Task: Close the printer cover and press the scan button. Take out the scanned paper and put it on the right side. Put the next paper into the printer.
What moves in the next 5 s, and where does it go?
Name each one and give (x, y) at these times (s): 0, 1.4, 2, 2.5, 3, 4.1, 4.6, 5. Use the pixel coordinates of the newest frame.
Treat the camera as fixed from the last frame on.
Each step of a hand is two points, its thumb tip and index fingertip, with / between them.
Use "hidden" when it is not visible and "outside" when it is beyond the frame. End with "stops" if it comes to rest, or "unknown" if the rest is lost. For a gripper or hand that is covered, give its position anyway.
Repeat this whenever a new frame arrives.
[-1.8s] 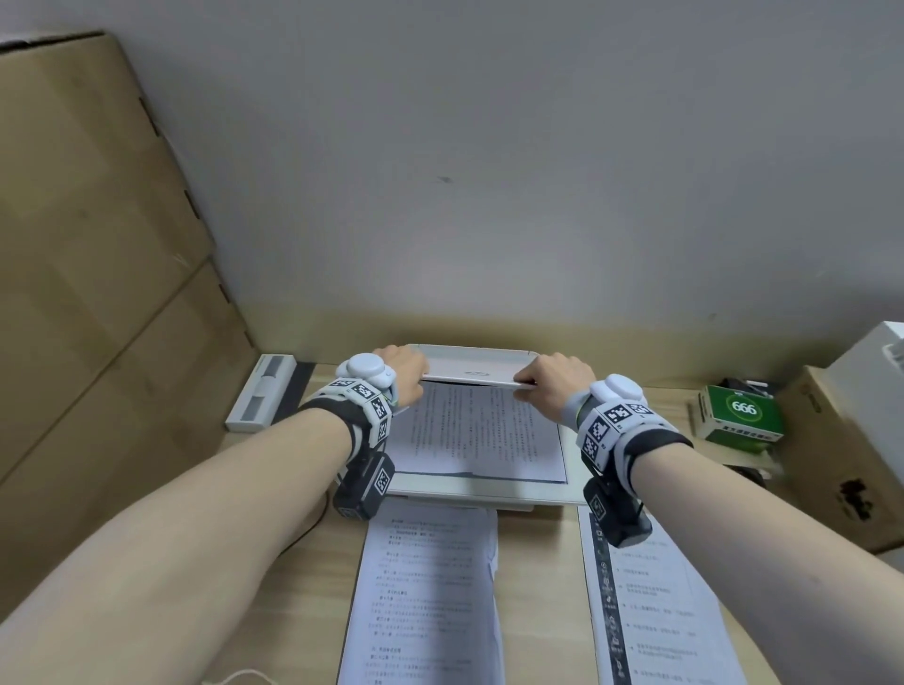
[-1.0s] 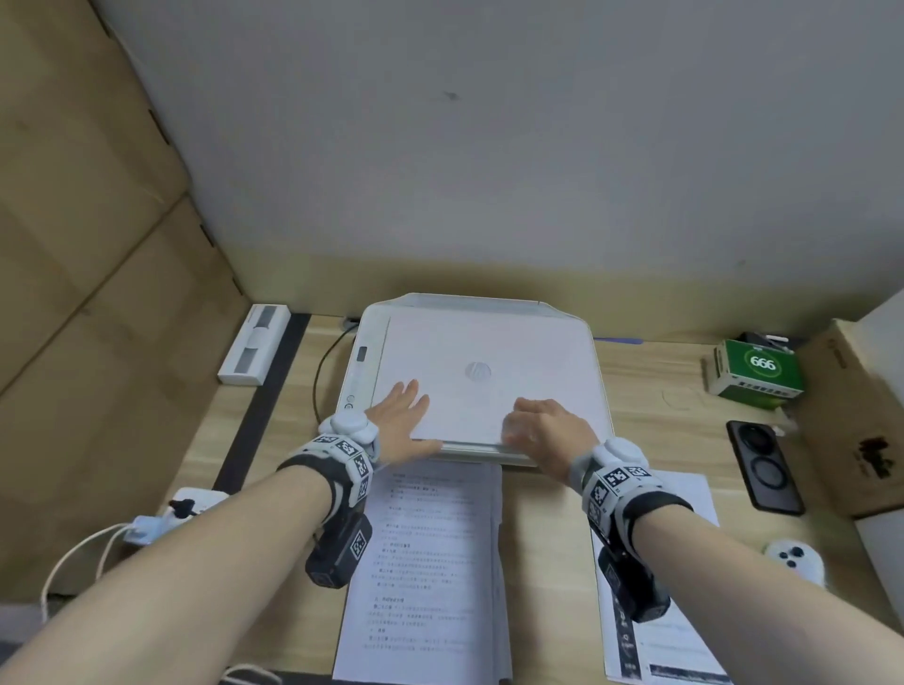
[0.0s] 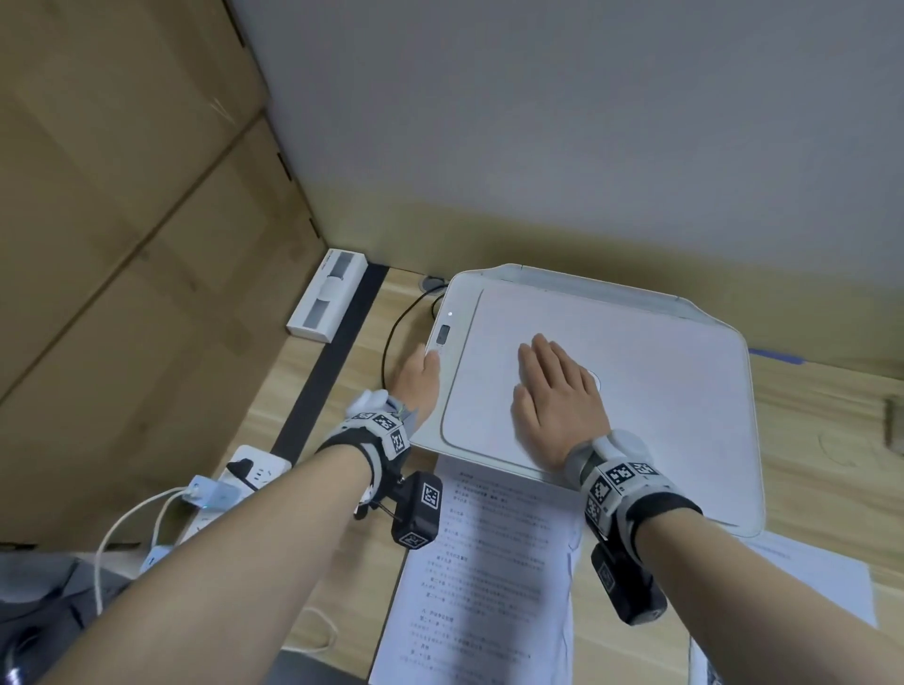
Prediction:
white printer cover: (599, 388) (599, 388) (603, 367) (648, 251) (645, 213) stops
printed sheet with blue drawing: (578, 402) (578, 402) (578, 402) (578, 402) (578, 402) (584, 442) (605, 435) (608, 425)
left hand: (431, 351)/(438, 363) (474, 451)/(500, 412) (507, 416)/(525, 386) (543, 224)/(579, 159) (541, 224)/(583, 130) (486, 484)/(495, 472) (499, 387)/(485, 404) (506, 331)/(493, 345)
right hand: (523, 388)/(528, 345) (577, 489)/(579, 440) (672, 456)/(692, 419) (769, 230)/(808, 173) (739, 205)/(795, 122) (664, 538)/(650, 519) (774, 458)/(763, 462) (785, 371)/(767, 389)

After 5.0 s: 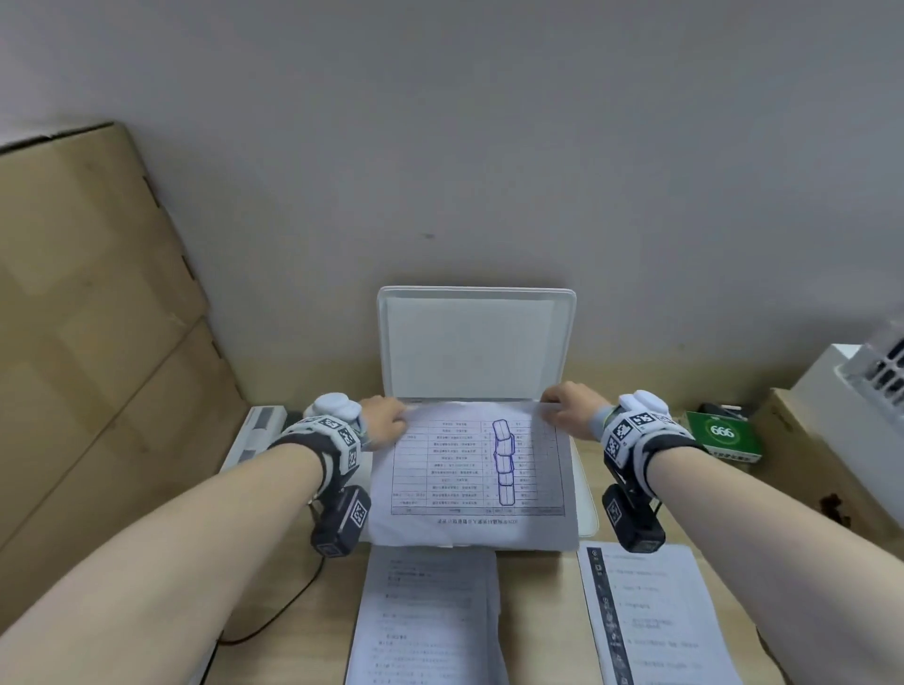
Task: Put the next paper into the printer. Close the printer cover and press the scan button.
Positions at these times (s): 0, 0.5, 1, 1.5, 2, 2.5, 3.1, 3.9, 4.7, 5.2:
white printer cover: (475, 343) (475, 343) (475, 343) (475, 343) (475, 343) (475, 343) (471, 360) (467, 446) (470, 459) (470, 459)
printed sheet with blue drawing: (473, 470) (469, 497) (468, 493) (469, 483) stops
left hand: (397, 424)/(389, 432) (399, 434)/(393, 440) (414, 440)/(413, 421) (425, 466)/(414, 442) (423, 467)/(419, 425) (427, 455)/(415, 438) (424, 345)/(418, 337) (414, 508)/(412, 475) (349, 462)/(344, 489) (351, 463)/(354, 483)
right hand: (552, 410)/(548, 422) (535, 423)/(536, 434) (526, 439)/(528, 414) (506, 468)/(523, 437) (504, 468)/(518, 425) (503, 468)/(520, 429) (509, 348)/(517, 302) (507, 512)/(517, 480) (409, 456)/(407, 428) (410, 458)/(407, 431)

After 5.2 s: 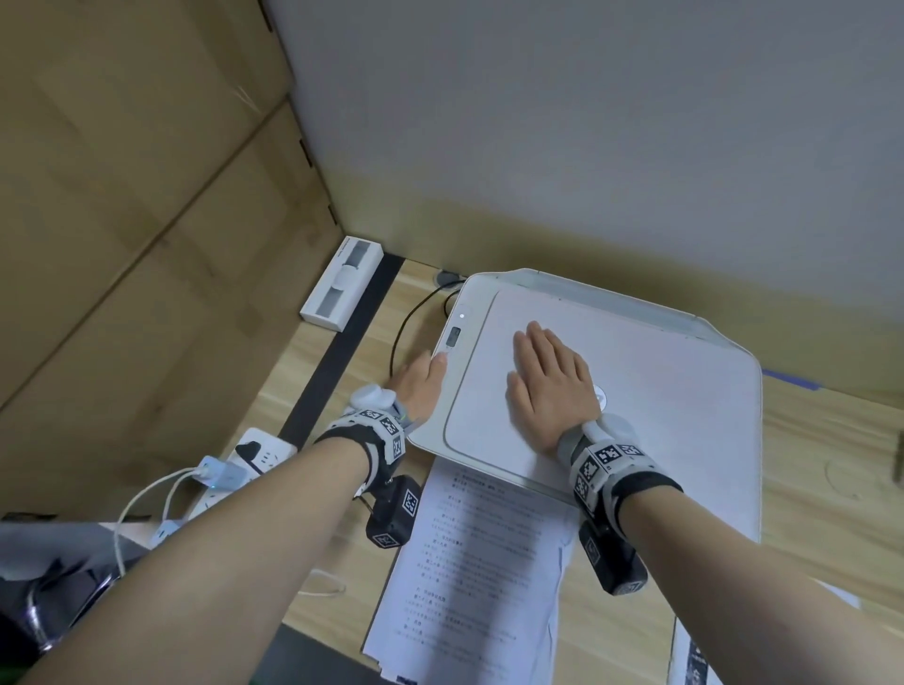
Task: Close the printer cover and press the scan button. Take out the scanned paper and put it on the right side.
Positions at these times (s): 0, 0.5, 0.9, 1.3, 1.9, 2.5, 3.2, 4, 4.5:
white printer cover: (600, 398) (600, 398) (600, 398) (614, 382) (675, 245) (677, 235) stops
printed sheet with blue drawing: (578, 401) (578, 401) (578, 401) (578, 401) (578, 401) (577, 382) (566, 412) (667, 537) (694, 617)
left hand: (442, 353)/(441, 371) (467, 392)/(469, 332) (472, 450)/(505, 401) (485, 420)/(506, 404) (554, 223)/(632, 123) (518, 407)/(539, 368) (479, 502)/(495, 487) (654, 606)/(609, 618) (692, 682)/outside
right hand: (517, 375)/(523, 335) (523, 398)/(528, 357) (610, 525)/(612, 486) (717, 494)/(714, 471) (775, 273)/(854, 170) (645, 419)/(634, 410) (604, 557)/(599, 540) (827, 644)/(834, 621) outside

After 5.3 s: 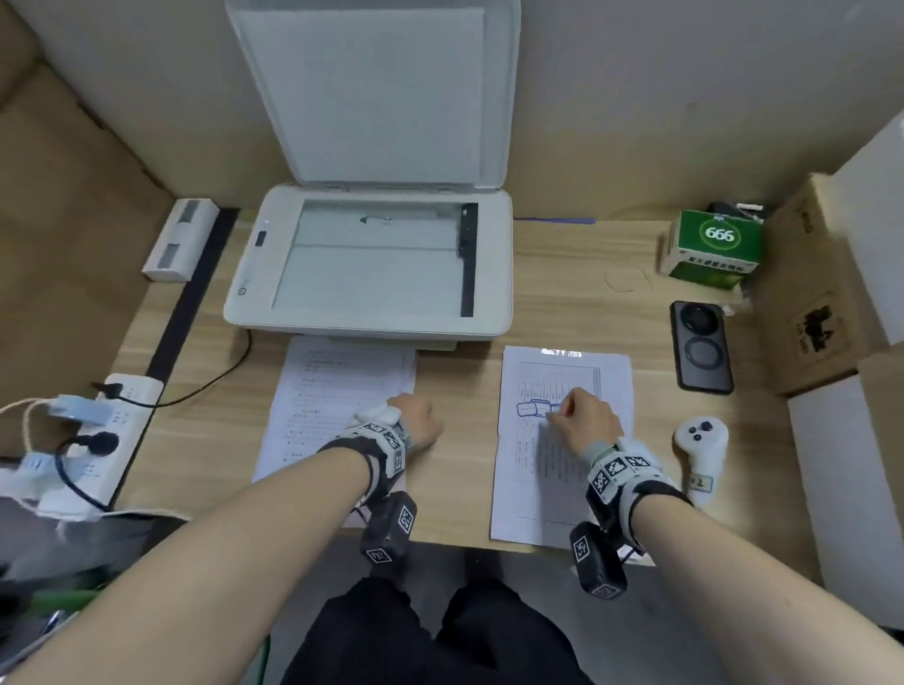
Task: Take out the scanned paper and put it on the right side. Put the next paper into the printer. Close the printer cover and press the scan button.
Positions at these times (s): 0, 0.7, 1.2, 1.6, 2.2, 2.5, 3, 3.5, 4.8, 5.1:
white printer cover: (381, 92) (381, 92) (381, 92) (381, 92) (381, 92) (381, 92) (381, 92) (381, 92) (368, 102) (360, 153)
printed sheet with blue drawing: (565, 445) (563, 407) stops
printed text sheet: (336, 417) (336, 432) (336, 437) (346, 431) (358, 314) (358, 289) (363, 254) (360, 238) (330, 250) (330, 250)
left hand: (433, 424)/(421, 432) (263, 426)/(258, 431) (273, 401)/(284, 406) (296, 367)/(316, 374) (312, 326)/(320, 291) (321, 297)/(325, 264) (332, 270)/(336, 241) (333, 259)/(336, 231) (288, 52)/(267, 60) (301, 165)/(292, 170)
right hand: (557, 418)/(565, 420) (378, 424)/(393, 428) (399, 433)/(383, 443) (397, 381)/(398, 387) (381, 314)/(407, 279) (386, 291)/(414, 258) (389, 259)/(414, 227) (390, 246)/(412, 216) (372, 76)/(394, 39) (368, 170)/(389, 166)

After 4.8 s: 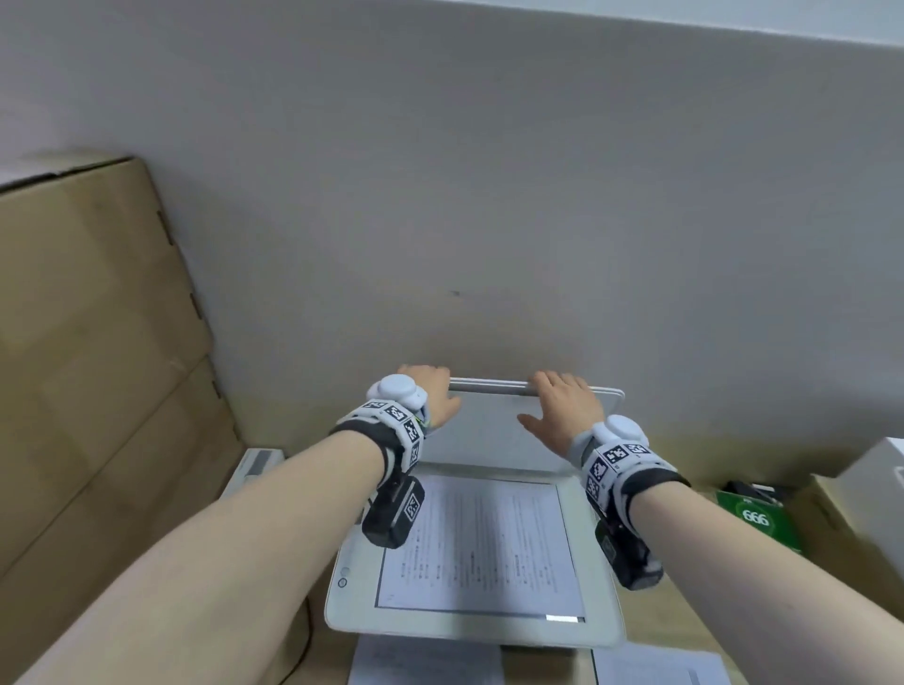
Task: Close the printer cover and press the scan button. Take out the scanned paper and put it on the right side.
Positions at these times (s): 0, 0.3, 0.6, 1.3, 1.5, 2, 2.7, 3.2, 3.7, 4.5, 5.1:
white printer cover: (497, 421) (489, 461) (481, 523) (483, 538) (483, 538) (483, 538) (483, 538) (483, 538) (480, 523) (496, 414) (497, 407)
left hand: (459, 398)/(437, 398) (455, 481)/(440, 479) (457, 609)/(450, 522) (359, 553)/(359, 508) (353, 537)/(338, 510) (349, 540)/(355, 535) (378, 585)/(389, 521) (376, 634)/(411, 570) (399, 582)/(398, 576) (418, 434)/(445, 378) (414, 504)/(431, 458)
right hand: (518, 415)/(532, 390) (514, 490)/(526, 482) (500, 617)/(505, 542) (420, 542)/(431, 500) (416, 542)/(429, 501) (417, 542)/(429, 501) (426, 560)/(432, 517) (457, 634)/(458, 589) (514, 583)/(520, 579) (527, 408)/(540, 361) (500, 501)/(497, 457)

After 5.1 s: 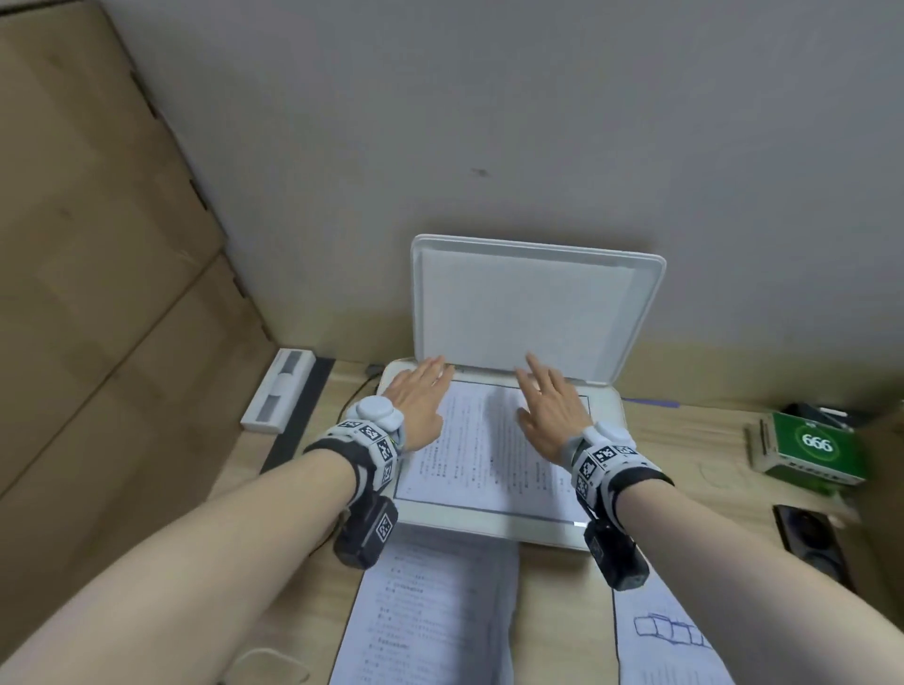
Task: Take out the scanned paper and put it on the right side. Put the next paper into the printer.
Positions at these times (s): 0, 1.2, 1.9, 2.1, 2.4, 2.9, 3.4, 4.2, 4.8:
printed text sheet: (490, 449) (516, 469) (631, 621) (658, 665) (681, 684) outside (699, 678) stops
printed text sheet: (428, 610) (428, 610) (428, 610) (428, 610) (428, 610) (428, 610) (428, 642) (435, 675) (494, 514)
left hand: (429, 410)/(449, 365) (469, 478)/(457, 497) (603, 602)/(601, 585) (632, 638)/(623, 630) (639, 673)/(640, 672) (571, 648)/(556, 650) (366, 634)/(349, 607) (401, 599)/(394, 623) (439, 523)/(446, 477)
right hand: (521, 412)/(521, 367) (520, 545)/(512, 539) (737, 644)/(740, 665) outside outside outside/(707, 682) (470, 625)/(494, 637) (505, 631)/(499, 647) (502, 516)/(523, 475)

